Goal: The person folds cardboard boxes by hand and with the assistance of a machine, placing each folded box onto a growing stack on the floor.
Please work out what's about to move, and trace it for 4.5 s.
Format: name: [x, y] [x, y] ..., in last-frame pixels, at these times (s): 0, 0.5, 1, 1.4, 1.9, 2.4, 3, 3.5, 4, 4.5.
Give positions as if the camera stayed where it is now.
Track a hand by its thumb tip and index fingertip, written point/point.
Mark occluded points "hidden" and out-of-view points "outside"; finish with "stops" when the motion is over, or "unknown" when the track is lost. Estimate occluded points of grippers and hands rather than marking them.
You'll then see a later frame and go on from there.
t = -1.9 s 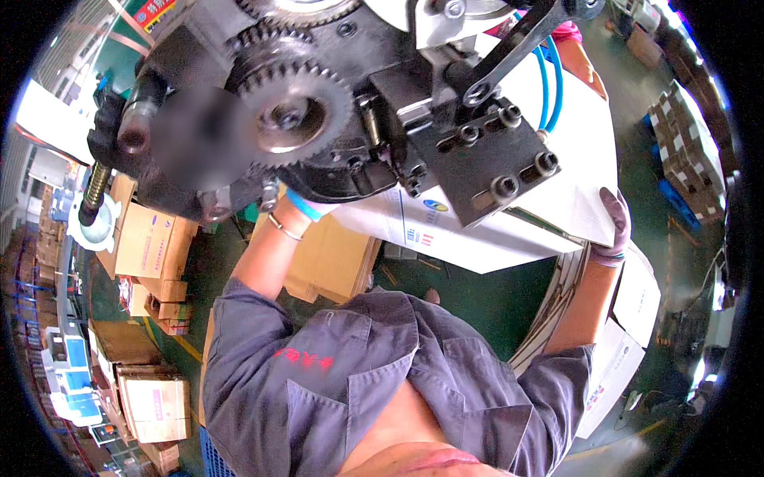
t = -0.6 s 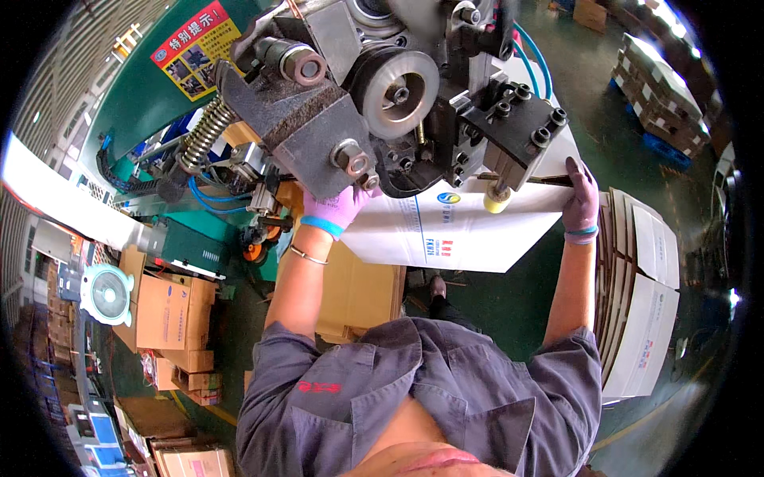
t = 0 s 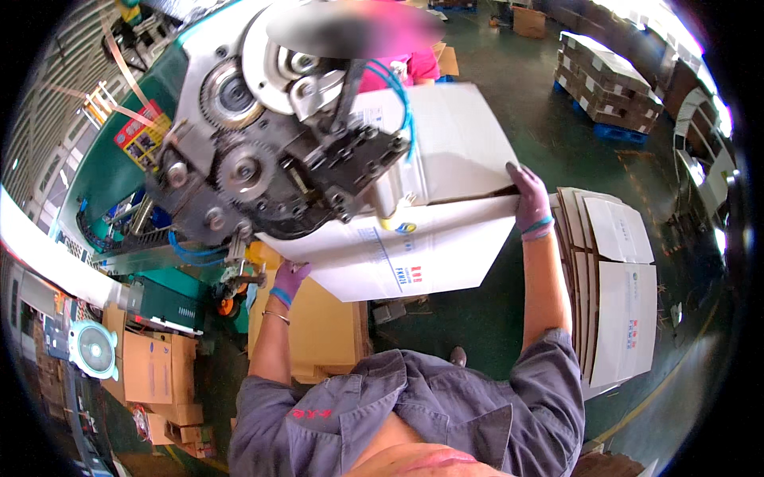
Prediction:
white printed cardboard box: [424, 209] [518, 263] [534, 270] [513, 280] [487, 219] [400, 318] [397, 272] [426, 223] [461, 208] [416, 252]
left hand: [310, 266]/[299, 253] [485, 236]/[479, 229] [545, 302]/[547, 290] [529, 284]/[528, 275] [469, 223]/[464, 220] [345, 353]/[339, 346] [343, 291]/[338, 259] [308, 240]/[303, 219] [297, 243]/[289, 224] [292, 247]/[283, 229]
right hand: [520, 173]/[509, 164] [603, 312]/[593, 302] [592, 253]/[586, 248] [544, 187]/[545, 185] [535, 256]/[535, 242] [452, 269]/[442, 264] [488, 269]/[482, 247] [512, 146]/[496, 141] [496, 157]/[479, 154] [485, 154]/[478, 149]

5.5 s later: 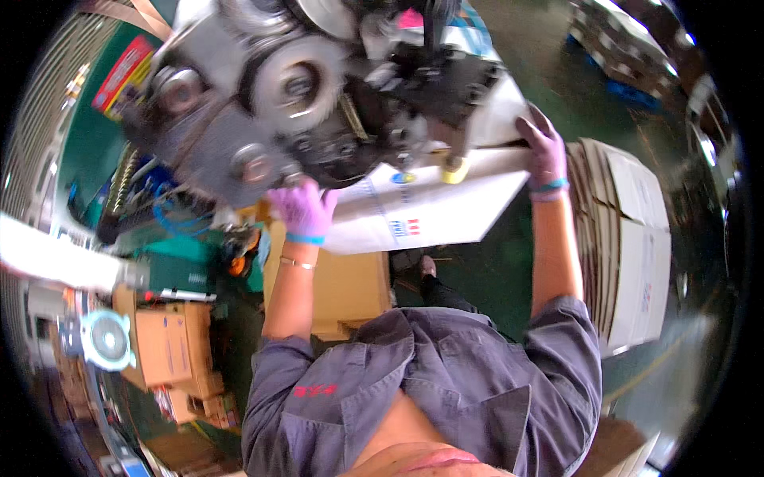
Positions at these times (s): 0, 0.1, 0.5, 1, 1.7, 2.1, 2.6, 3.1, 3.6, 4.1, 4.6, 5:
white printed cardboard box: [436, 191] [469, 167] [445, 161] [655, 174] [628, 217] stops
white printed cardboard box: [346, 286] [346, 286] [346, 286] [346, 286] [329, 252] [321, 257] [300, 273] [372, 271] [438, 197] [472, 183] [472, 186] [441, 196]
left hand: [336, 185]/[317, 181] [367, 218]/[347, 199] [347, 231]/[334, 220] [615, 233]/[606, 232] [380, 308]/[368, 326] [375, 315]/[370, 322] [359, 325]/[349, 312] [327, 264]/[316, 252] [376, 227]/[352, 202] [322, 193]/[304, 171] [332, 192]/[319, 168] [311, 187]/[307, 163]
right hand: [526, 117]/[529, 101] [576, 128]/[581, 115] [537, 183]/[532, 176] [663, 208]/[679, 188] [545, 314]/[542, 309] [508, 315]/[510, 308] [396, 261]/[388, 248] [455, 269]/[442, 257] [523, 198]/[511, 195] [498, 72]/[486, 70] [544, 106]/[528, 99] [541, 100]/[522, 95]

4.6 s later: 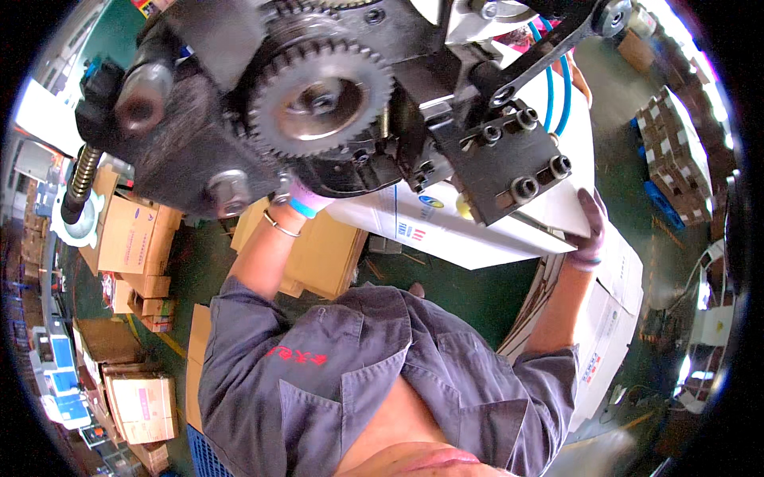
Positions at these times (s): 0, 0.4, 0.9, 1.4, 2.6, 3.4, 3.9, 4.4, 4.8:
white printed cardboard box: [477, 233] [431, 225] [430, 220] [462, 223] [633, 331] [622, 215] [578, 368] [349, 372] [387, 297]
left hand: [343, 169]/[341, 139] [325, 154]/[332, 128] [338, 157]/[342, 133] [362, 217]/[363, 194] [565, 304]/[571, 298] [564, 192]/[553, 172] [428, 297]/[436, 281] [351, 310]/[375, 303] [369, 231]/[376, 201]
right hand: [585, 195]/[574, 178] [586, 187]/[571, 170] [561, 213]/[562, 194] [616, 241]/[615, 223] [533, 358]/[533, 355] [548, 249]/[554, 239] [615, 293]/[610, 277] [398, 281]/[391, 262] [510, 288]/[528, 260]

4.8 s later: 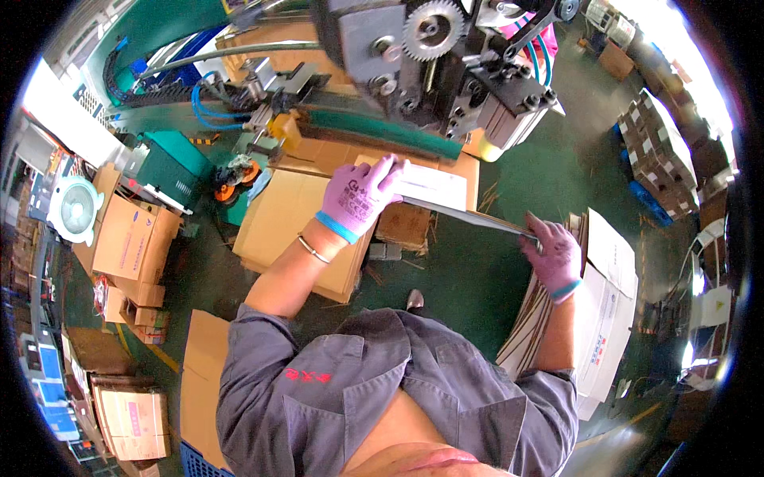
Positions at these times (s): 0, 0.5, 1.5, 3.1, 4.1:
white printed cardboard box: [442, 203] [497, 183] [456, 205] [535, 195] [604, 306]
white printed cardboard box: [284, 221] [284, 221] [284, 221] [284, 221] [317, 209]
left hand: [394, 196]/[403, 164] [381, 161]/[379, 136] [355, 140]/[353, 124] [458, 224]/[448, 209] [332, 282]/[316, 297]
right hand: [523, 241]/[534, 214] [578, 140]/[557, 132] [562, 162]/[562, 145] [655, 238]/[662, 231] [489, 319]/[487, 311]

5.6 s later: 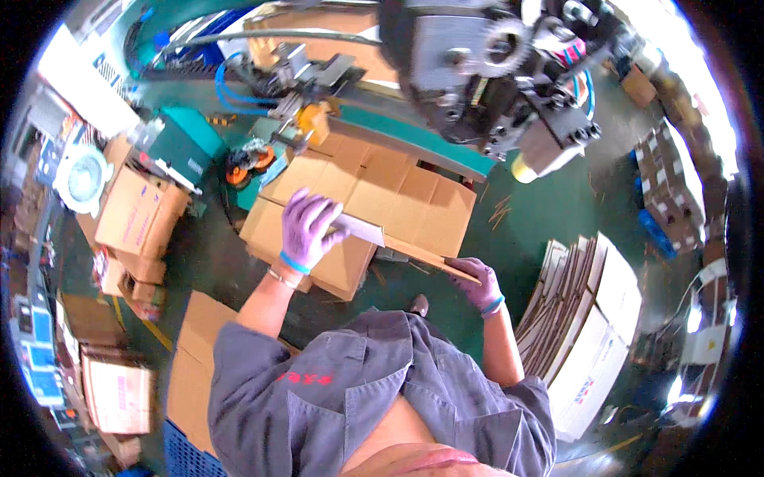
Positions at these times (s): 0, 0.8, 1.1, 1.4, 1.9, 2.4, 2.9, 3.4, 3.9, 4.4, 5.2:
white printed cardboard box: [388, 233] [494, 222] [500, 229] [497, 204] [482, 193] [473, 187] [479, 189] [509, 196] [540, 194] [555, 282] [567, 287]
left hand: [350, 231]/[339, 206] [397, 153]/[387, 129] [391, 149]/[391, 129] [397, 160]/[402, 136] [411, 147]/[412, 120] [401, 127]/[399, 103] [396, 137]/[399, 116] [413, 197]/[414, 170] [386, 187]/[392, 184] [591, 267]/[591, 249] [561, 277]/[566, 264]
right hand: [455, 282]/[451, 263] [580, 156]/[564, 147] [588, 173]/[578, 163] [591, 164]/[582, 154] [588, 165]/[575, 153] [576, 216]/[582, 196] [576, 203]/[576, 182] [614, 219]/[610, 206] [614, 248]/[607, 236] [531, 372]/[527, 365] [598, 237]/[601, 237]

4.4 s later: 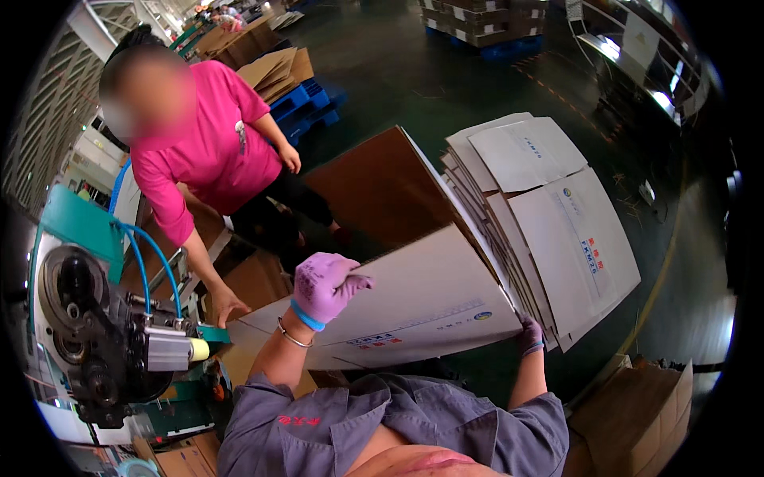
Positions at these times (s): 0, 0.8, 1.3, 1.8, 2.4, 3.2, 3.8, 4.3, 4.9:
white printed cardboard box: [412, 280] [420, 284] [327, 267] [296, 401] [245, 369] [263, 311] [265, 339] [253, 349] [244, 347]
left hand: [375, 283]/[356, 270] [381, 304]/[382, 278] [304, 301]/[302, 295] [263, 462]/[244, 467] [226, 380]/[200, 364] [199, 372]/[189, 360] [203, 357]/[188, 346] [200, 350]/[187, 332] [199, 350]/[185, 337]
right hand: [522, 313]/[514, 309] [421, 175]/[427, 168] [405, 262]/[399, 243] [316, 353]/[314, 347] [316, 337]/[307, 319] [262, 197]/[257, 201] [273, 226]/[266, 216] [283, 261]/[268, 249] [263, 264]/[266, 247]

